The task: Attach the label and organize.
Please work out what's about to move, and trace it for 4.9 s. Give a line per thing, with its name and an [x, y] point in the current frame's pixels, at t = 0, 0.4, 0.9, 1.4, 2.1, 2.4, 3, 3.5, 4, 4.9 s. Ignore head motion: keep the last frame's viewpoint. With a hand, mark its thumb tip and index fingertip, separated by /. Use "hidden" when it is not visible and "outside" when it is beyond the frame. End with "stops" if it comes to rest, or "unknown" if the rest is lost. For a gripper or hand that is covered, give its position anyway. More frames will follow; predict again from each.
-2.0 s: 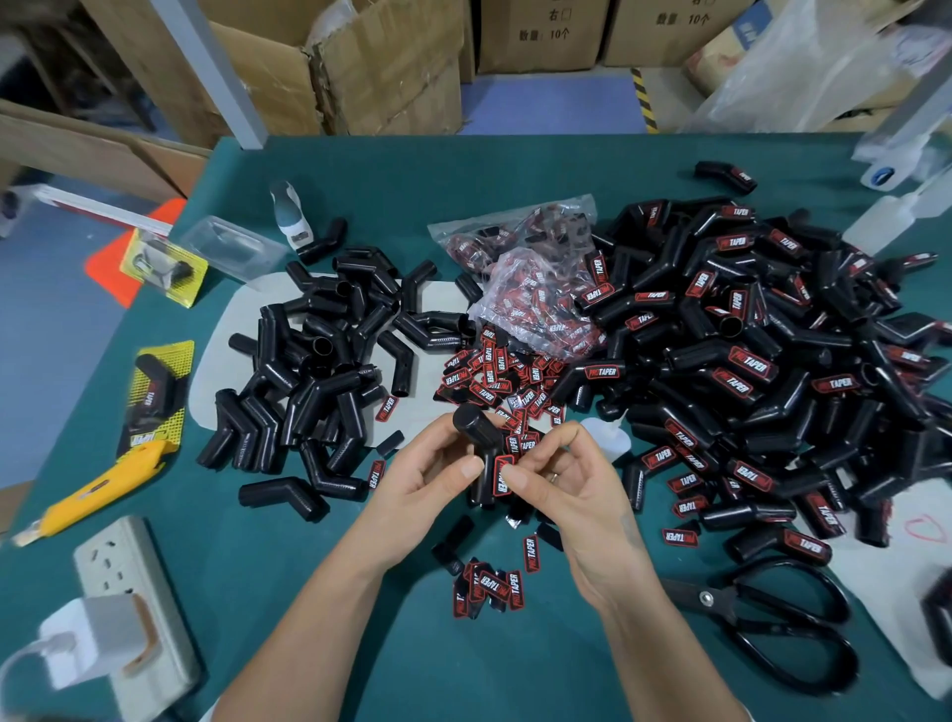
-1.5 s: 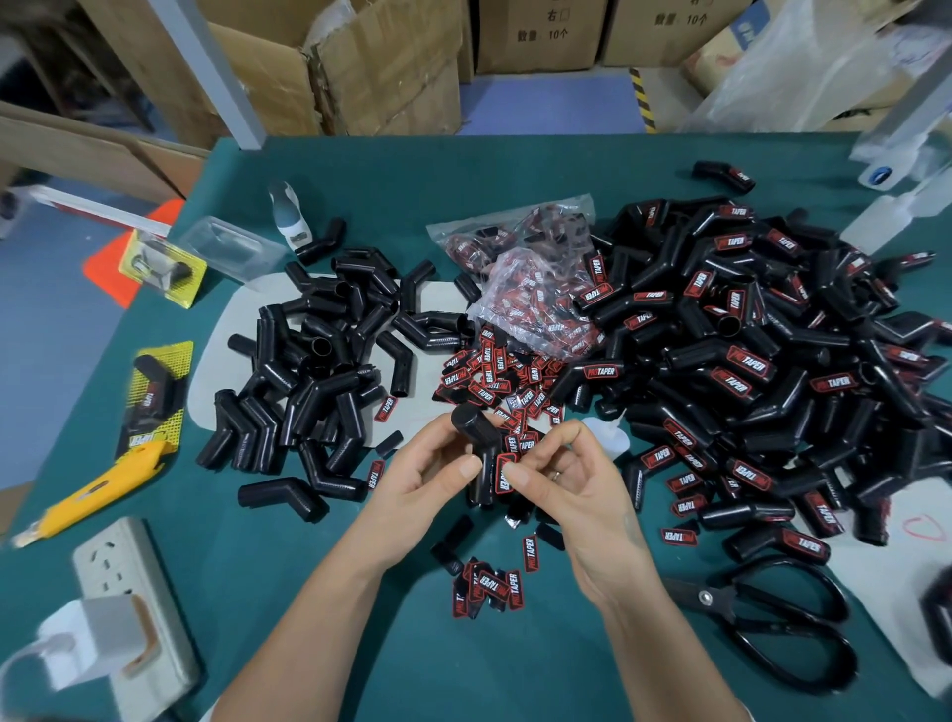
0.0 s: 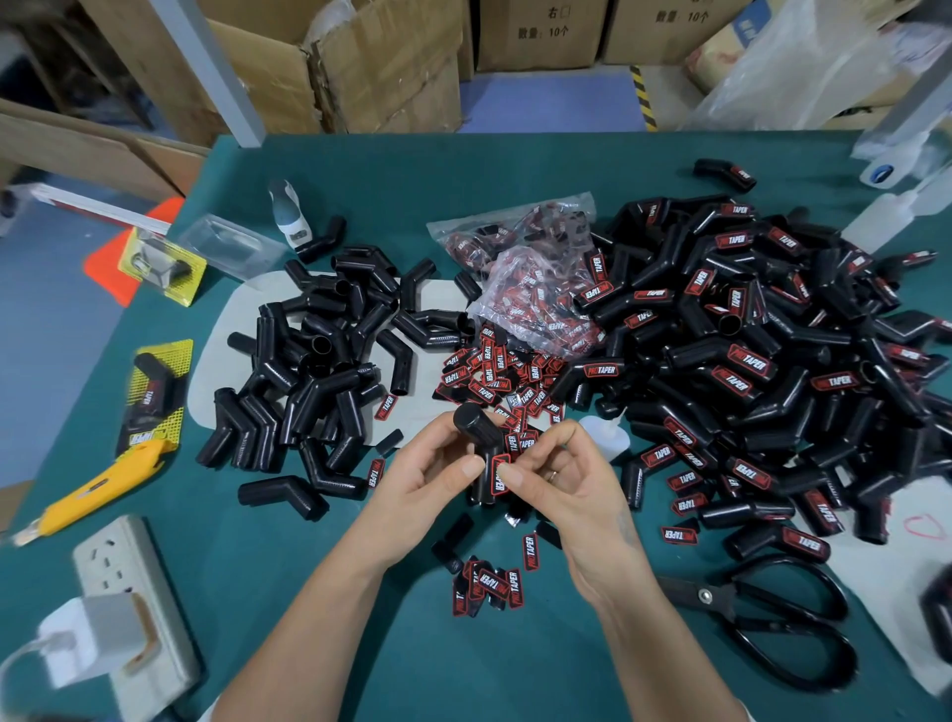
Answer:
black angled rubber sleeve: [489, 448] [491, 448] [491, 447] [491, 444] [463, 424] stops
red and white TAPER label: [500, 475] [500, 475] [501, 474] [503, 471] [491, 428] [493, 436] stops
left hand: [479, 449]/[497, 410] [480, 451]/[499, 415] [478, 452]/[491, 422] [481, 449]/[498, 411] [475, 435]/[466, 402] [478, 436]/[466, 410] [479, 437]/[468, 414] [477, 437]/[467, 411] stops
right hand: [503, 473]/[532, 463] [504, 474]/[531, 464] [504, 474]/[531, 463] [506, 469]/[530, 455] [517, 443]/[509, 439] [503, 447]/[507, 446] [503, 448]/[508, 450] [508, 446]/[504, 439] [510, 447]/[505, 448] [508, 447]/[502, 451]

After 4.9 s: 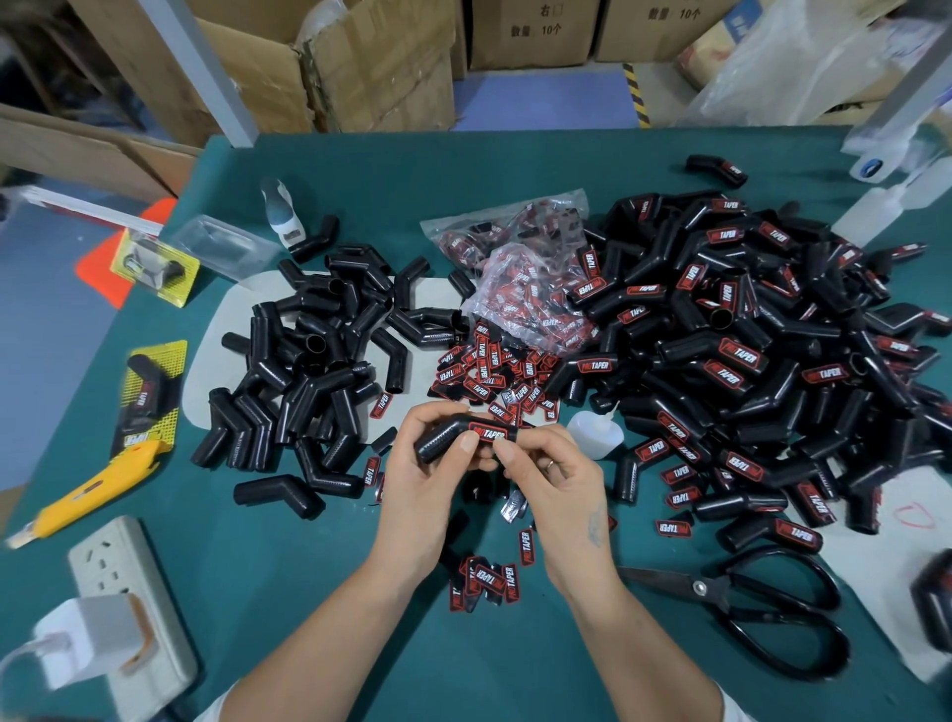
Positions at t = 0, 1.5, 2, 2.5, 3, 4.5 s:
black angled rubber sleeve: [461, 426] [472, 435] [479, 435] [480, 433] [480, 431] [468, 443]
left hand: [469, 427]/[461, 411] [479, 443]/[471, 415] [480, 447]/[479, 441] [478, 447]/[493, 443] [482, 448]/[495, 434] [478, 445]/[491, 431]
right hand: [502, 442]/[497, 446] [497, 451]/[499, 445] [501, 446]/[503, 451] [502, 441]/[503, 452] [511, 437]/[503, 452] [507, 444]/[509, 426]

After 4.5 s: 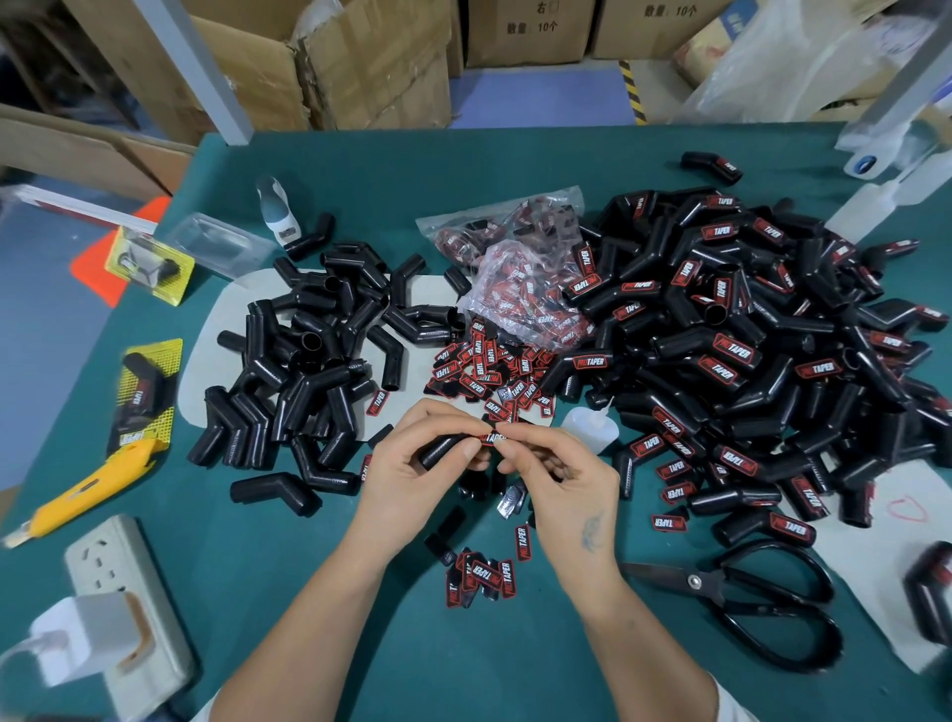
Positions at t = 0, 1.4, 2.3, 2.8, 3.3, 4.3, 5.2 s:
right hand: [503, 440]/[504, 422] [501, 438]/[502, 422] [504, 438]/[503, 424] [525, 421]/[509, 401] [498, 440]/[500, 414] [499, 438]/[508, 406] [500, 437]/[494, 419]

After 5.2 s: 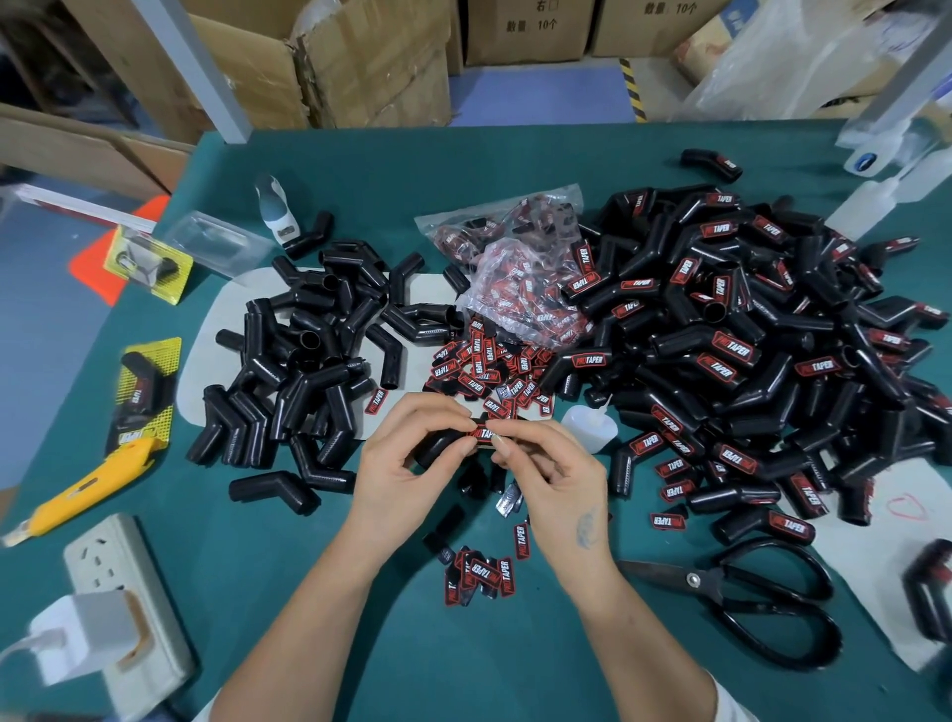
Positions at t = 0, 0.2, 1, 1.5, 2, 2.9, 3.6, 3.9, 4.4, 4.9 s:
black angled rubber sleeve: [460, 436] [460, 436] [464, 428] [463, 437] [466, 431] [478, 443] stops
red and white TAPER label: [483, 433] [484, 435] [486, 435] [487, 436] [488, 433] [505, 437] [492, 431] [494, 439] [504, 442] [502, 445]
left hand: [470, 436]/[471, 423] [468, 438]/[473, 425] [464, 438]/[489, 428] [468, 437]/[475, 428] [468, 437]/[471, 420] [475, 448]/[483, 426] [472, 437]/[477, 419] [474, 444]/[464, 401] stops
right hand: [500, 437]/[494, 419] [500, 436]/[494, 418] [495, 446]/[503, 421] [498, 441]/[512, 415] [503, 438]/[512, 409] [493, 445]/[509, 394] stops

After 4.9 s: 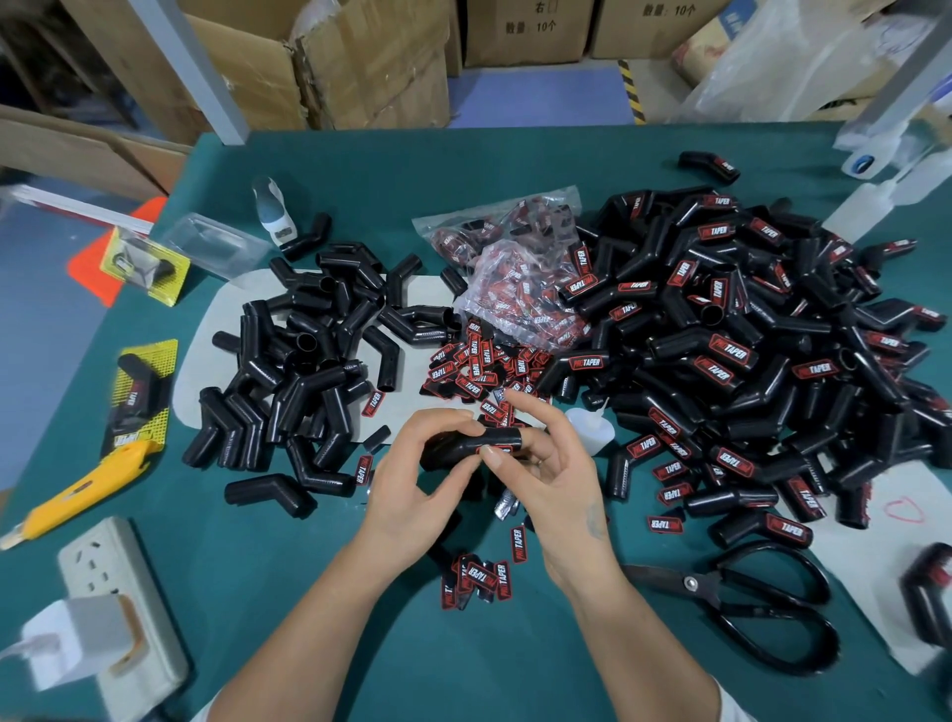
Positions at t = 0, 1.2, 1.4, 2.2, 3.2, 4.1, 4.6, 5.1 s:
red and white TAPER label: [498, 448] [487, 445] [485, 445] [490, 444] hidden [479, 446] [479, 441] [475, 437]
left hand: [471, 450]/[465, 407] [460, 439]/[475, 435] [462, 439]/[477, 433] [470, 449]/[485, 435] [472, 445]/[477, 434] [457, 442]/[479, 428] [456, 436]/[468, 420] [453, 431]/[466, 416]

